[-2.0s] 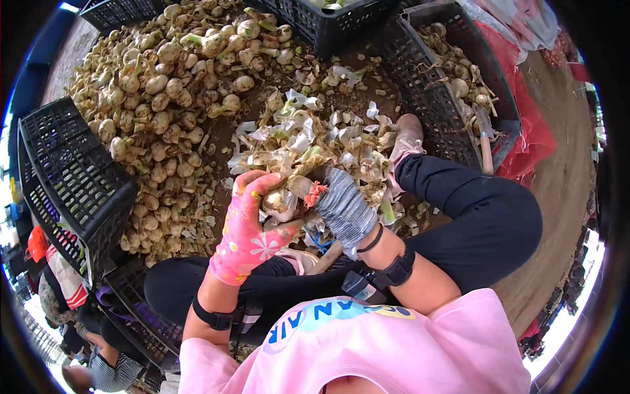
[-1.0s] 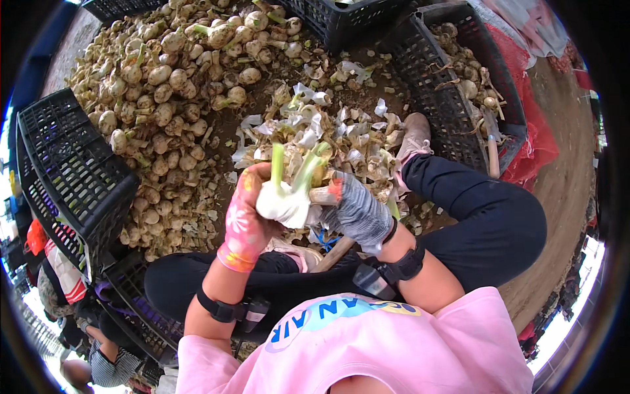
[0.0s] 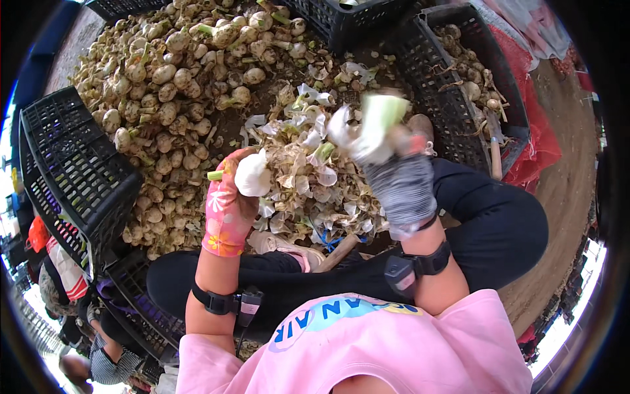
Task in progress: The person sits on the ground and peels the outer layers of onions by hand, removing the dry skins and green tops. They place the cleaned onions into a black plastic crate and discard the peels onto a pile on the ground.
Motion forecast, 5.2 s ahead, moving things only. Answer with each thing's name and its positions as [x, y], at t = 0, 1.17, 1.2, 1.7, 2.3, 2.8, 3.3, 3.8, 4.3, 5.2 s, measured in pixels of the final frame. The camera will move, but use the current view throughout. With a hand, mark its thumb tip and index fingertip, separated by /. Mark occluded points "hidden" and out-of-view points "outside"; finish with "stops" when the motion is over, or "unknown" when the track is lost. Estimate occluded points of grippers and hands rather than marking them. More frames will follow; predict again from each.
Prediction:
garlic-like bulb with green stem: [252, 175] [252, 51] [252, 49] [272, 198] [271, 210] [272, 226] [261, 216] [259, 215] [257, 223] [227, 218]
garlic-like bulb with green stem: hidden hidden hidden [288, 174] [285, 191] [281, 191] [286, 194] [285, 197] [272, 201] [240, 183]
left hand: [228, 161]/[246, 151] [263, 51]/[252, 44] [264, 52]/[254, 46] [296, 197]/[270, 152] [293, 210]/[271, 171] [256, 178]/[295, 192] [274, 191]/[272, 175] [268, 197]/[275, 185] [250, 193]/[260, 166] [218, 185]/[219, 172]
right hand: [409, 129]/[371, 113] [318, 185]/[313, 172] [319, 185]/[313, 172] [320, 183]/[314, 164] [316, 194]/[310, 174] [313, 198]/[307, 180] [321, 183]/[313, 179] [345, 159]/[319, 161] [308, 204]/[301, 169] [334, 167]/[333, 163]

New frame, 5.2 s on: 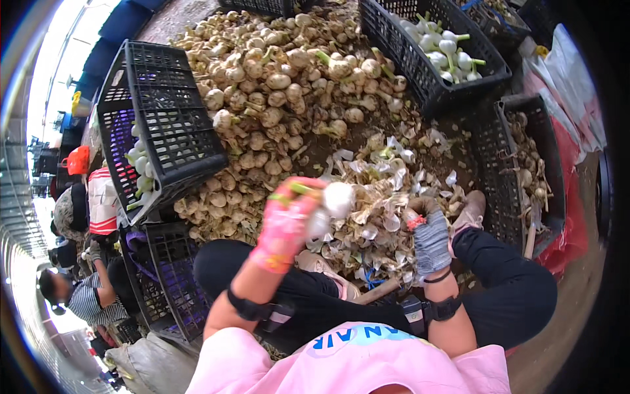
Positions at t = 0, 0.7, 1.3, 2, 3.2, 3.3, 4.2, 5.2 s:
garlic-like bulb with green stem: hidden hidden [369, 202] [372, 227] [369, 207] [362, 198] [367, 195] hidden
left hand: [320, 194]/[321, 185] [282, 106]/[271, 91] [378, 217]/[367, 183] [375, 247]/[370, 204] [350, 208]/[353, 189] [341, 201]/[343, 182] [347, 188]/[348, 188] [314, 138]/[313, 123]
right hand: [409, 213]/[409, 210] [387, 224]/[385, 215] [392, 224]/[392, 196] [396, 226]/[397, 212] [434, 205]/[416, 195] [464, 197]/[451, 186] [380, 226]/[389, 199] [396, 214]/[397, 207]

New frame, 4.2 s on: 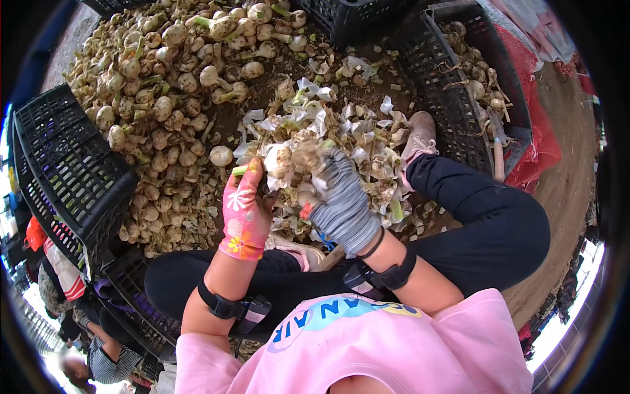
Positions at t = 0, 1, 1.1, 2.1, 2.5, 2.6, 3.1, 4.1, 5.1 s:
garlic-like bulb with green stem: [278, 162] hidden hidden [274, 222] [265, 221] [270, 222] [276, 234] [263, 248] [258, 257]
garlic-like bulb with green stem: hidden hidden hidden [292, 201] [285, 197] [287, 199] [279, 193] [285, 202] [285, 193]
left hand: [252, 162]/[256, 160] [220, 111]/[214, 95] [221, 111]/[215, 95] [303, 219]/[283, 182] [298, 219]/[279, 177] [301, 219]/[284, 178] [251, 182]/[289, 177] [256, 182]/[297, 192] [275, 200]/[280, 171]
right hand: [305, 193]/[304, 159] [322, 172]/[321, 162] [320, 172]/[320, 162] [315, 192]/[308, 172] [310, 199]/[301, 175] [311, 198]/[303, 175] [313, 197]/[310, 174] [312, 201]/[314, 186] [321, 198]/[309, 184]

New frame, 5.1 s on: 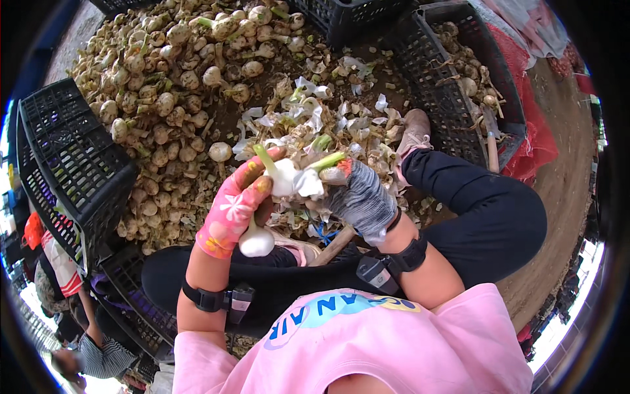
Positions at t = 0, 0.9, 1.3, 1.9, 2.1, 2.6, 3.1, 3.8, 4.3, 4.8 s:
garlic-like bulb with green stem: [256, 240] [271, 221] [259, 225] [186, 232] [49, 258] hidden hidden hidden hidden hidden
garlic-like bulb with green stem: [283, 178] [282, 178] [252, 164] [165, 180] [23, 231] hidden hidden hidden hidden hidden
large pale bulb with stem: [220, 152] [220, 152] [220, 152] [220, 152] [220, 152] [221, 152] [268, 154] [273, 185] [285, 193] [282, 170]
left hand: [273, 182]/[279, 159] [270, 179]/[268, 166] [228, 161]/[234, 148] [133, 186]/[139, 170] [28, 240]/[16, 225] [226, 162]/[219, 141] [270, 178]/[260, 126] [241, 165]/[284, 167] [280, 198]/[282, 166] [260, 195]/[248, 190]
right hand: [318, 184]/[306, 171] [297, 192]/[297, 156] [354, 148]/[351, 132] [307, 208]/[297, 190] [303, 200]/[294, 177] [307, 189]/[305, 173] [304, 186]/[299, 171] [314, 182]/[309, 174] [325, 169]/[308, 164] [373, 125]/[370, 106]

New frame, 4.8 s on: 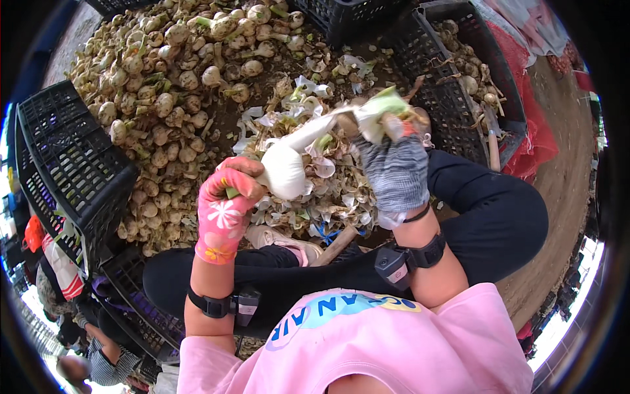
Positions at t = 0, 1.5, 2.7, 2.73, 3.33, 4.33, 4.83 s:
dirt-streaked bulb with stem: [252, 68] [271, 74] [279, 182] [279, 182] [276, 173] [283, 180] [255, 163]
left hand: [261, 197]/[249, 192] [271, 91]/[261, 75] [257, 168]/[291, 157] [250, 161]/[294, 159] [278, 173]/[271, 151] [289, 172]/[287, 167] [240, 153]/[259, 145]
right hand: [374, 125]/[371, 105] [320, 162]/[312, 146] [317, 180]/[306, 169] [317, 181]/[305, 170] [320, 168]/[300, 158] [299, 195]/[292, 179] [295, 188]/[292, 166]

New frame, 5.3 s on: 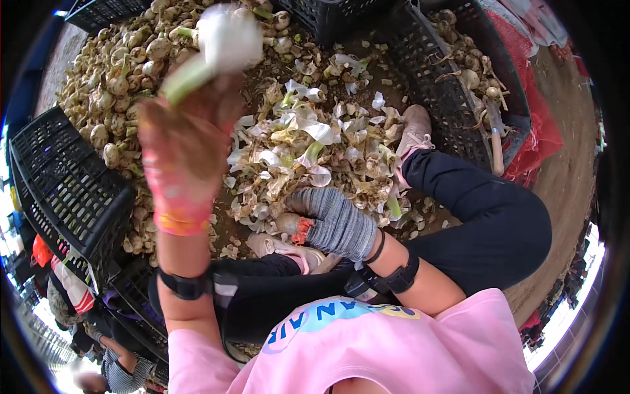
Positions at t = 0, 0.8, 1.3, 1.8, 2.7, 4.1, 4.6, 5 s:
brownish bulb with stem: [235, 120] [253, 126] [281, 207] [266, 209] [265, 197] hidden hidden hidden
pale bulb with long stem: [198, 92] [198, 92] [198, 92] [198, 92] [198, 92] [196, 90] [270, 182] [266, 206]
left hand: [145, 99]/[196, 62] [254, 129]/[253, 108] [289, 231]/[271, 188] [242, 219]/[269, 190] [255, 206]/[254, 167] [204, 83]/[186, 92] [289, 212]/[251, 146] [284, 232]/[247, 176]
right hand: [287, 230]/[282, 207] [314, 187]/[315, 181] [295, 201]/[294, 187] [298, 209]/[292, 190] [326, 181]/[294, 167] [303, 197]/[290, 170] [305, 188]/[296, 163] [300, 202]/[304, 183]

